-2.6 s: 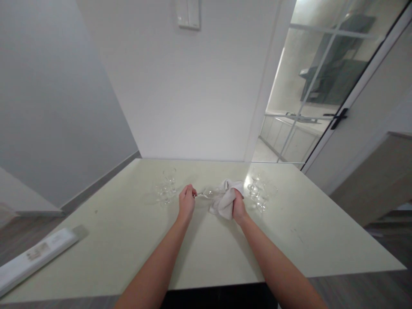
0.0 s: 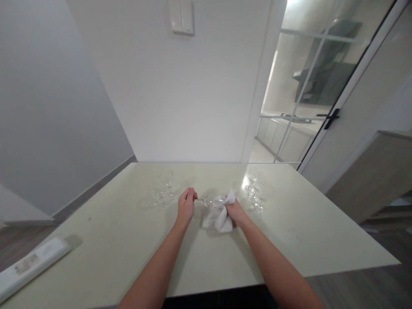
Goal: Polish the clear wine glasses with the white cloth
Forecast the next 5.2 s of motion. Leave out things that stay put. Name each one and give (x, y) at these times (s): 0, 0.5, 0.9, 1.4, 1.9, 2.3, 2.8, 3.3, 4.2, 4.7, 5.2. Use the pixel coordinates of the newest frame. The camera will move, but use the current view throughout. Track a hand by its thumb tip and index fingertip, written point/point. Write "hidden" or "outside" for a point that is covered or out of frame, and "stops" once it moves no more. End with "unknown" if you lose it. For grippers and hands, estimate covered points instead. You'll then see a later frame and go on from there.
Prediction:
white cloth: (219, 218) (217, 217) (218, 218) (218, 219) (220, 218) (219, 213) (227, 199) (224, 199) (217, 215) (215, 217) (213, 213)
clear wine glass: (211, 203) (213, 205) (215, 206) (216, 205) (218, 204) (213, 201) (224, 195) (219, 200) (212, 200) (209, 199) (205, 193)
left hand: (194, 188)/(196, 198) (199, 190)/(201, 200) (200, 190)/(202, 201) (200, 191)/(202, 201) (202, 195)/(203, 205) (195, 188)/(196, 198) (220, 202)/(221, 206) (216, 203)/(214, 204) (210, 197)/(210, 188) (215, 200)/(213, 190) (205, 191)/(206, 185)

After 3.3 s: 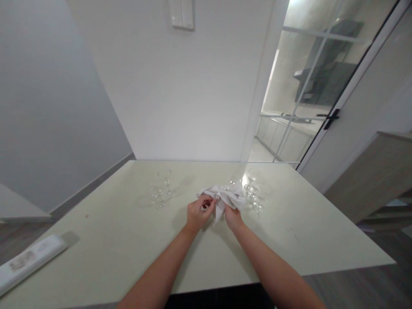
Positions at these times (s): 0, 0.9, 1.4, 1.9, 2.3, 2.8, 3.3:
white cloth: (223, 198) (216, 214) (213, 216) (211, 211) (210, 211) (217, 207) (217, 218)
clear wine glass: (218, 199) (210, 199) (208, 197) (203, 192) (199, 191) (205, 187) (232, 179)
left hand: (214, 202)/(212, 203) (209, 196)/(209, 187) (213, 199)/(212, 189) (204, 190)/(204, 184) (202, 190)/(195, 178) (212, 193)/(201, 177) (241, 178)/(231, 169)
right hand: (221, 197)/(221, 194) (208, 213)/(207, 212) (207, 213)/(206, 211) (211, 204)/(208, 202) (213, 198)/(207, 199) (216, 196)/(216, 192) (206, 213)/(205, 209)

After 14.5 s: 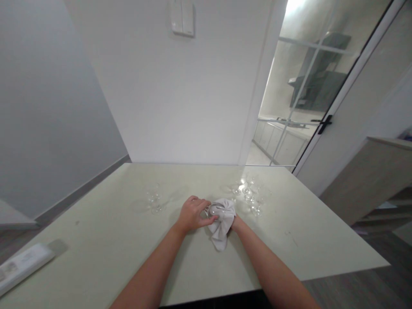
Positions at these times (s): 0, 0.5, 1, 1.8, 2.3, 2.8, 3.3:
white cloth: (222, 223) hidden hidden (218, 214) (212, 229) stops
clear wine glass: (212, 211) (212, 211) (210, 206) (215, 202) (211, 200) stops
left hand: (215, 217)/(211, 208) (216, 217)/(211, 209) (214, 206)/(210, 205) (211, 198)/(216, 194) (207, 198)/(208, 190) (213, 203)/(210, 192) (212, 201)/(210, 193)

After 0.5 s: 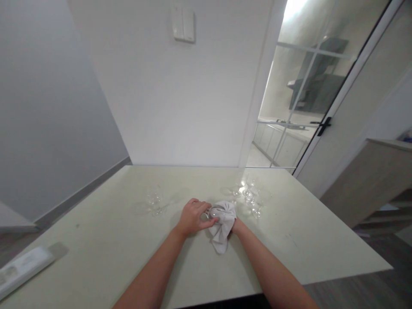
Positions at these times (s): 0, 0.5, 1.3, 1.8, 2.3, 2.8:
white cloth: hidden hidden (218, 216) (212, 231) stops
clear wine glass: (212, 214) (211, 208) (215, 204) (212, 203) stops
left hand: (216, 219)/(212, 211) (214, 209)/(210, 208) (211, 201)/(216, 196) (207, 200)/(209, 192) (214, 205)/(210, 194) (213, 204)/(211, 195)

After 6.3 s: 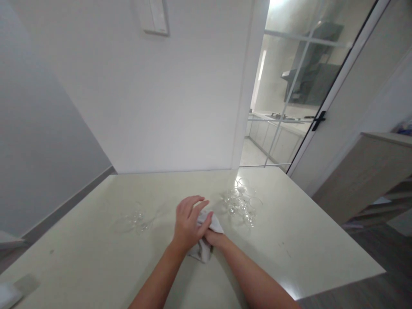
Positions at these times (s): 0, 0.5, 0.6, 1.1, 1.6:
white cloth: (206, 236) (201, 225) (202, 226) (207, 229) (206, 228)
clear wine glass: (136, 219) (136, 219) (134, 221) (190, 228) (194, 224)
left hand: (207, 213)/(206, 203) (146, 222)/(122, 219) (147, 221)/(128, 217) (194, 231)/(199, 217) (184, 213)/(187, 222)
right hand: (193, 223)/(192, 219) (198, 226)/(197, 219) (198, 227)/(198, 219) (203, 218)/(201, 214) (197, 231)/(198, 220)

